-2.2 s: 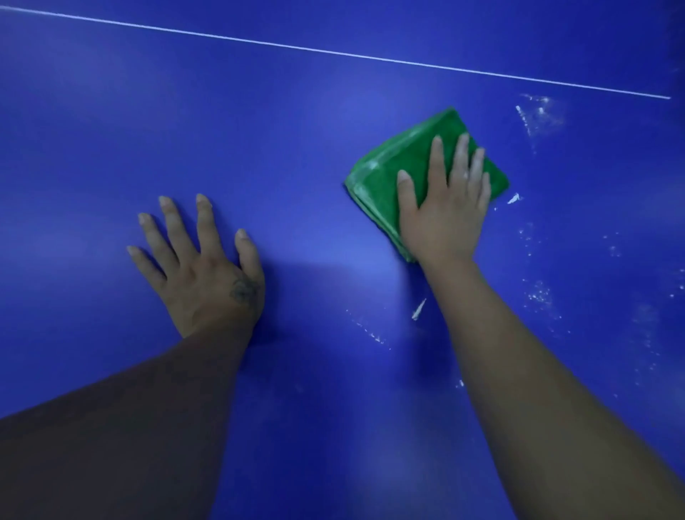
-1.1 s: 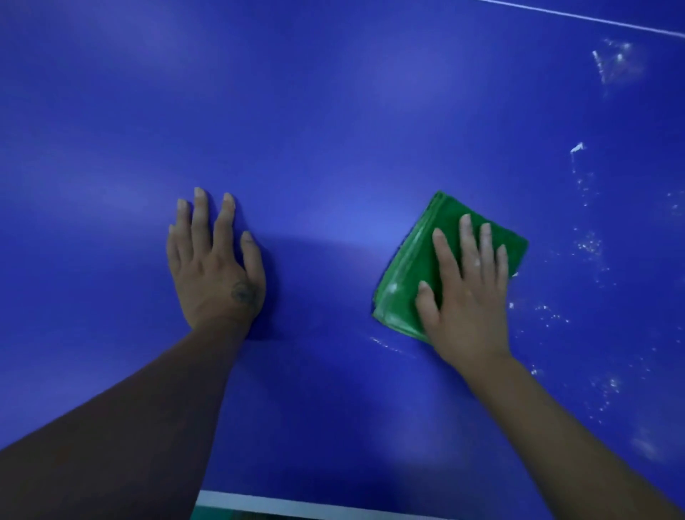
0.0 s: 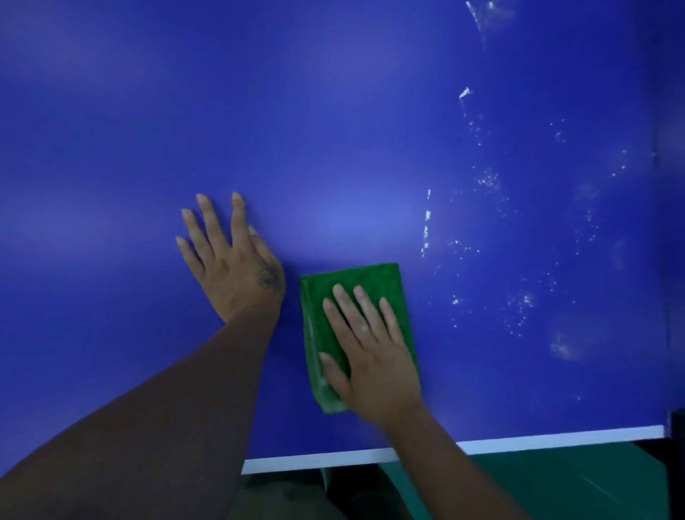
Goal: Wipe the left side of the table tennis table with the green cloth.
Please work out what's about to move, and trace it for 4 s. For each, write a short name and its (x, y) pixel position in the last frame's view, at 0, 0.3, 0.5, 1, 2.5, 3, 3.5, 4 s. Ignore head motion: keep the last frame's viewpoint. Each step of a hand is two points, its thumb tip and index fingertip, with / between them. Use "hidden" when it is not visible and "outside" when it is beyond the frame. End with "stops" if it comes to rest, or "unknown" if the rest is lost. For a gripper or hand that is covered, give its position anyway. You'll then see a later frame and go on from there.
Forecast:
green cloth: (358, 332) (406, 296) (356, 350) (446, 325) (414, 161) (418, 259) (417, 112) (424, 123)
left hand: (243, 230)/(228, 196) (243, 230)/(228, 196) (243, 231)/(226, 198) (256, 228)/(229, 199) (305, 193)/(278, 160) (304, 193)/(277, 159) (307, 195)/(279, 166) (337, 125)/(305, 96)
right hand: (326, 345)/(334, 296) (376, 298)/(380, 257) (319, 350)/(326, 311) (413, 326)/(423, 283) (378, 156)/(392, 114) (394, 261)/(398, 217) (397, 123)/(415, 76) (402, 144)/(422, 89)

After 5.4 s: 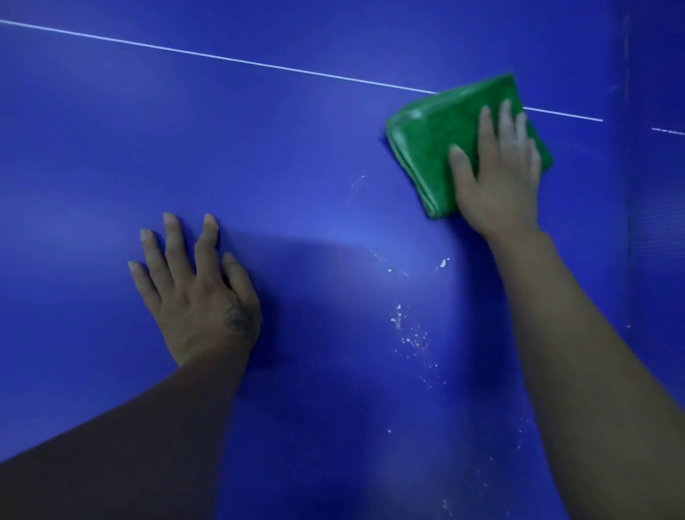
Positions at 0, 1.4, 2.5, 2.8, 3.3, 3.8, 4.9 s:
green cloth: (467, 145) (449, 170) (535, 159) (449, 290) (587, 205) (575, 325) (501, 244)
left hand: (220, 258)/(197, 220) (221, 257)/(198, 220) (277, 325)/(244, 283) (279, 324)/(248, 285) (282, 326)/(250, 286) (281, 326)/(250, 285) (276, 324)/(246, 286)
right hand: (453, 150)/(492, 111) (428, 186)/(439, 141) (497, 152)/(534, 128) (421, 310)/(439, 255) (560, 210)/(592, 179) (546, 326)/(586, 295) (463, 251)/(507, 215)

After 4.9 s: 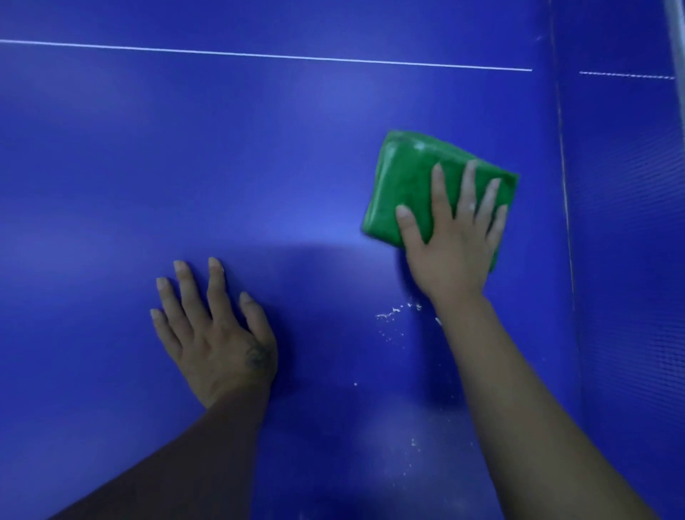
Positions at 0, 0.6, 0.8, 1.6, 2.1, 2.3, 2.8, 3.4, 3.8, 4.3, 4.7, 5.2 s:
green cloth: (439, 198) (427, 229) (502, 238) (496, 377) (475, 367) (413, 291) (281, 346) (303, 272) (444, 404) (374, 361) outside (468, 393)
left hand: (234, 298)/(200, 266) (235, 299)/(201, 267) (235, 300)/(201, 267) (240, 371)/(221, 320) (209, 443)/(190, 398) (213, 442)/(192, 397) (187, 448)/(166, 409) stops
right hand: (404, 209)/(443, 170) (407, 247)/(427, 197) (479, 248)/(510, 207) (469, 384)/(515, 350) (443, 366)/(492, 338) (377, 289)/(428, 256) (265, 380)/(261, 321) (279, 299)/(291, 236) (420, 420)/(455, 372) (342, 379)/(376, 326) outside/(303, 502) (444, 409)/(473, 355)

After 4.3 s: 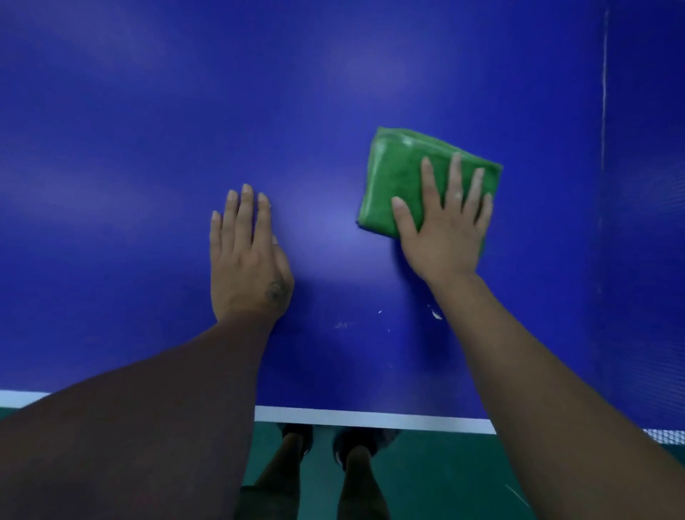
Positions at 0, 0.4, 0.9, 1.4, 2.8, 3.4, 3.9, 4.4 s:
green cloth: (428, 191) (368, 325) (507, 229) (487, 346) (422, 286) (502, 381) (364, 358) (500, 416)
left hand: (264, 236)/(251, 196) (265, 233)/(252, 195) (267, 233)/(254, 195) (269, 239)/(253, 195) (242, 300)/(231, 256) (240, 300)/(228, 256) (235, 306)/(230, 270) (335, 381)/(313, 335)
right hand: (400, 201)/(432, 164) (350, 353)/(355, 299) (485, 238)/(514, 200) (463, 343)/(511, 328) (390, 284)/(433, 257) (473, 388)/(508, 352) (336, 378)/(357, 326) (464, 450)/(499, 385)

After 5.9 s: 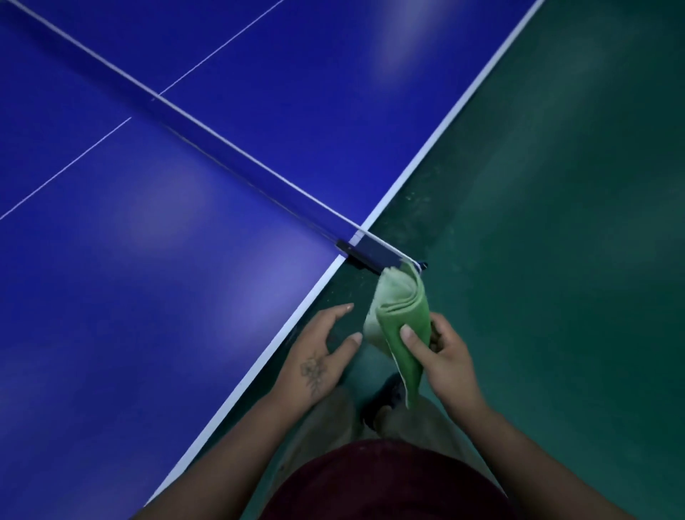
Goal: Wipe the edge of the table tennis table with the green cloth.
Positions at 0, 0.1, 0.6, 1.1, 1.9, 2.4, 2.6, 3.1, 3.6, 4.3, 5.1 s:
green cloth: (398, 319) (422, 319) (505, 334) (546, 315) (496, 240) (461, 217) (447, 211) (412, 225) (379, 223) (362, 226) (401, 172)
left hand: (358, 334)/(353, 304) (384, 334)/(380, 304) (476, 338)/(470, 311) (566, 357)/(540, 315) (478, 251)/(471, 217) (459, 204)/(453, 191) (444, 192)/(437, 188) (369, 179)/(362, 173) (362, 176)/(356, 161) (356, 176)/(355, 160) (354, 173)/(357, 160)
right hand: (401, 332)/(406, 322) (427, 327)/(426, 322) (536, 315)/(503, 304) (574, 297)/(545, 304) (508, 228)/(507, 243) (475, 211)/(459, 224) (459, 202)/(447, 216) (394, 214)/(406, 223) (377, 233)/(378, 223) (359, 214)/(374, 230) (401, 158)/(408, 174)

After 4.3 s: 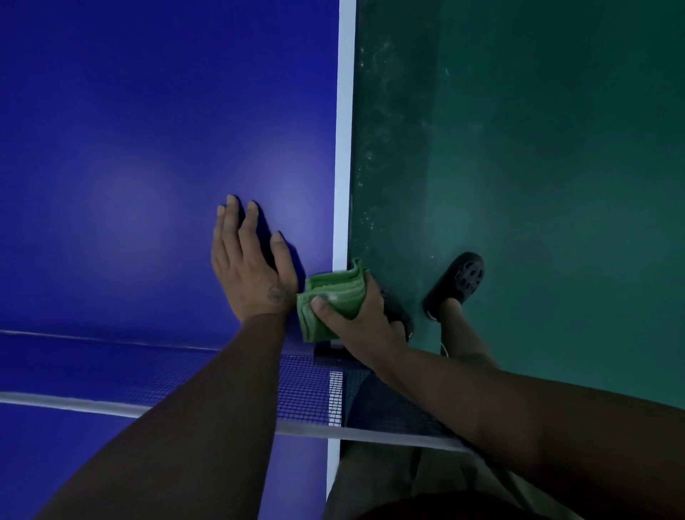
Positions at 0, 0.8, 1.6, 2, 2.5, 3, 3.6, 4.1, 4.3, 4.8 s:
green cloth: (333, 302) (334, 158) (333, 291) (337, 97) (335, 229) outside (344, 95) outside outside outside
left hand: (268, 234)/(244, 205) (259, 235)/(247, 206) (257, 236)/(245, 207) (254, 240)/(246, 208) (255, 242)/(248, 210) (267, 62)/(237, 21) (255, 57)/(239, 29) (253, 61)/(237, 22) stops
right hand: (317, 301)/(352, 275) (317, 141)/(347, 143) (316, 286)/(344, 248) (310, 71)/(356, 89) (304, 233)/(363, 197) outside (318, 78)/(358, 71) outside outside outside

